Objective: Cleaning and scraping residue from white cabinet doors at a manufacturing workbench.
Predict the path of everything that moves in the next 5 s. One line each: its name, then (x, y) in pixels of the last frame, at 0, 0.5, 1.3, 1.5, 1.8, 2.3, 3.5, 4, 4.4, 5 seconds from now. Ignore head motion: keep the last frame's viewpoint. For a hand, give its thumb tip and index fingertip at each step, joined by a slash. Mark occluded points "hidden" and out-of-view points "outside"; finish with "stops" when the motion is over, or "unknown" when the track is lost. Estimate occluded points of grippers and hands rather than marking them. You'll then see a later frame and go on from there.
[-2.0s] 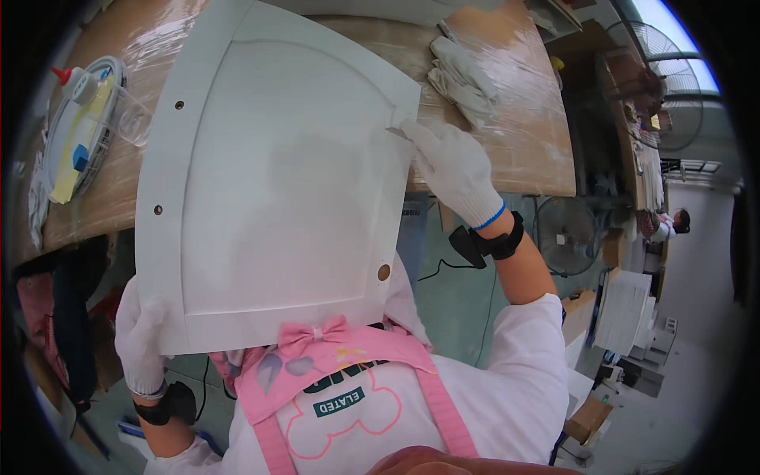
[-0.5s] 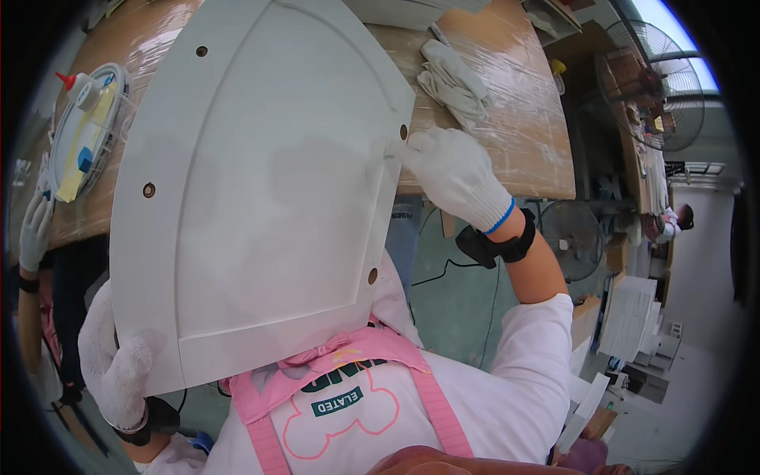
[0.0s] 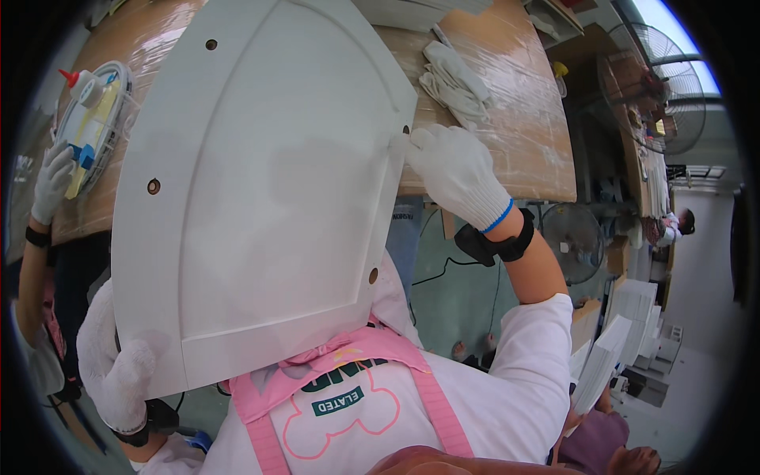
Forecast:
white cabinet door: (275, 188) (274, 190) (273, 183) (274, 185) (270, 186) (284, 192) (302, 188) (304, 187) (299, 192) (298, 192)
small metal scraper blade: (394, 150) (397, 144) (384, 180) (379, 180) (372, 193) (421, 197) (400, 199) (394, 221) (402, 231) (401, 228)
left hand: (136, 350)/(136, 272) (136, 348)/(133, 275) (134, 330)/(136, 268) (133, 320)/(133, 268) (129, 310)/(134, 269) (164, 269)/(178, 258) (198, 268)/(220, 260) (204, 259)/(226, 247) (199, 263)/(223, 244) (195, 269)/(213, 245)
right hand: (417, 157)/(412, 147) (423, 158)/(406, 143) (408, 177)/(396, 164) (400, 183)/(384, 170) (387, 201)/(381, 192) (415, 202)/(407, 206) (396, 202)/(391, 206) (400, 221)/(395, 222) stops

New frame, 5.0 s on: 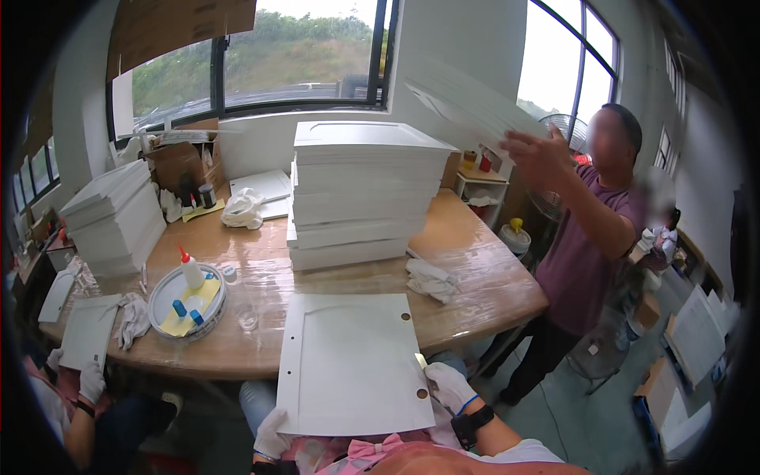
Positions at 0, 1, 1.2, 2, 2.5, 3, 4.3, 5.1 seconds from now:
white cabinet door: (354, 362) (351, 364) (354, 360) (347, 363) (349, 366) (345, 371) (383, 373) (374, 361)
small metal scraper blade: (420, 361) (421, 365) (420, 358) (367, 273) (351, 273) stops
white cleaning rag: (430, 280) (430, 280) (430, 280) (430, 280) (421, 274) (395, 285) (449, 438) (473, 356)
left hand: (280, 410)/(294, 400) (282, 414)/(294, 406) (283, 414)/(295, 406) (281, 419)/(294, 417) (278, 420)/(290, 417) (274, 428)/(280, 423) (352, 429)/(363, 421) (287, 387)/(297, 377)
right hand: (425, 370)/(420, 374) (427, 372)/(427, 377) (425, 367)/(425, 372) (373, 274)/(370, 276) (420, 274)/(419, 263) (388, 271)/(385, 260) (444, 408)/(429, 409) (458, 337)/(448, 337)

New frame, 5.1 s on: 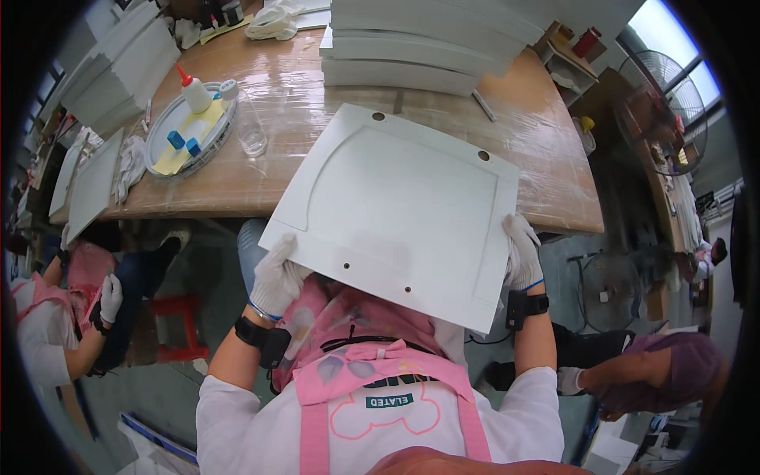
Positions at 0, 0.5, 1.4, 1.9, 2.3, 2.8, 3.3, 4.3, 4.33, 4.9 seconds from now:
white cabinet door: (399, 214) (392, 182) stops
white cleaning rag: (513, 252) (523, 188) (442, 174) stops
clear plastic bottle with white cap: (245, 122) (245, 122) (241, 125) (288, 141) (294, 119) (286, 168) (291, 231) (314, 125) (315, 125) (270, 124)
left hand: (285, 236)/(301, 222) (318, 237)/(339, 236) (256, 133)/(221, 121) (265, 158)/(275, 124) (268, 130)/(277, 102) (260, 197)/(264, 150) (263, 248)/(273, 211) (287, 133)/(301, 105) (287, 133)/(301, 105) (274, 154)/(260, 117)
right hand: (506, 222)/(493, 214) (574, 179)/(552, 160) (445, 175)/(445, 158) (447, 175)/(446, 161) (446, 174)/(447, 162) (449, 171)/(437, 152) (449, 165)/(439, 151) (448, 169)/(437, 158) (448, 170)/(437, 159) (445, 174)/(441, 158)

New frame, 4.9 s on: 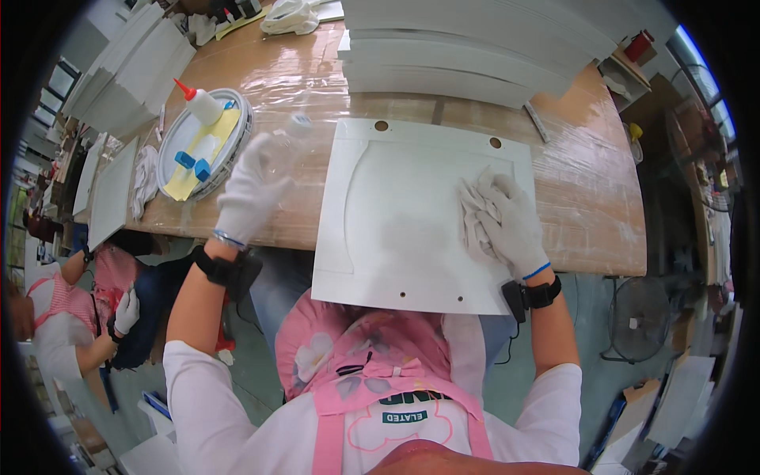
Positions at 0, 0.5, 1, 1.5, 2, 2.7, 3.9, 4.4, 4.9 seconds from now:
white cabinet door: (422, 215) (422, 215) (423, 210) (431, 203) (431, 198) (420, 224) (429, 231) stops
white cleaning rag: (479, 214) (476, 211) (345, 217) (338, 250) (335, 250) (383, 209) (337, 174) (336, 184) (334, 150)
clear plastic bottle with white cap: (283, 151) (255, 145) stops
left hand: (291, 182)/(272, 139) (265, 188)/(237, 172) (332, 290)/(350, 281) (341, 297)/(354, 284) (343, 296)/(356, 279) (338, 311)/(353, 295) (357, 301)/(366, 273) stops
right hand: (487, 214)/(484, 192) (482, 223)/(477, 198) (351, 221)/(346, 206) (338, 257)/(344, 247) (329, 260)/(330, 244) (371, 210)/(367, 193) (345, 167)/(344, 161) (341, 172)/(341, 167) (344, 141)/(345, 138)

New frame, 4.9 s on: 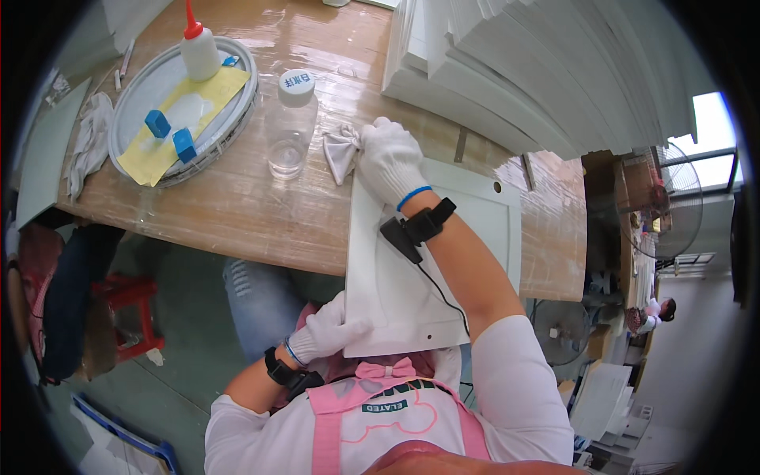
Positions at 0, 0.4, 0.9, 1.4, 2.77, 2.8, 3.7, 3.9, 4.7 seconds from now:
white cleaning rag: (342, 151) (374, 178) (354, 202) (329, 250) (507, 315) (503, 312) (509, 254) (507, 225) (507, 225)
left hand: (367, 324)/(367, 295) (363, 316)/(361, 291) (358, 321)/(358, 291) (356, 321)/(355, 292) (351, 309)/(354, 301) (351, 310)/(354, 301) (339, 313)/(345, 303) (332, 316)/(340, 306) (349, 316)/(352, 301)
right hand: (367, 148)/(366, 144) (384, 192)/(388, 192) (370, 210)/(373, 202) (350, 244)/(350, 238) (497, 315)/(495, 303) (506, 310)/(502, 301) (512, 238)/(515, 229) (475, 165)/(475, 159) (466, 135)/(465, 138)

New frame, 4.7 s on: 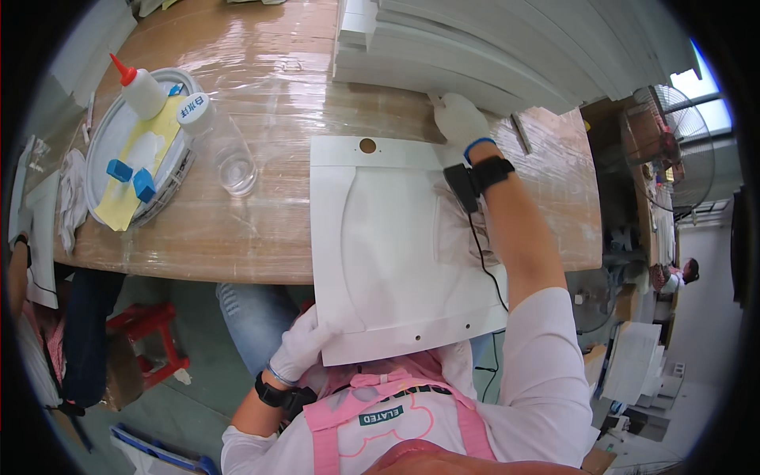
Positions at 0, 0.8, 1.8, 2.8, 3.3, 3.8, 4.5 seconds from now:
small metal scraper blade: hidden (383, 151) (361, 166) (358, 167) (356, 169) (357, 167) hidden
left hand: (335, 323)/(341, 305) (322, 298)/(327, 287) stops
right hand: (438, 105)/(439, 108) (397, 160)/(394, 150) (377, 175)/(371, 158) stops

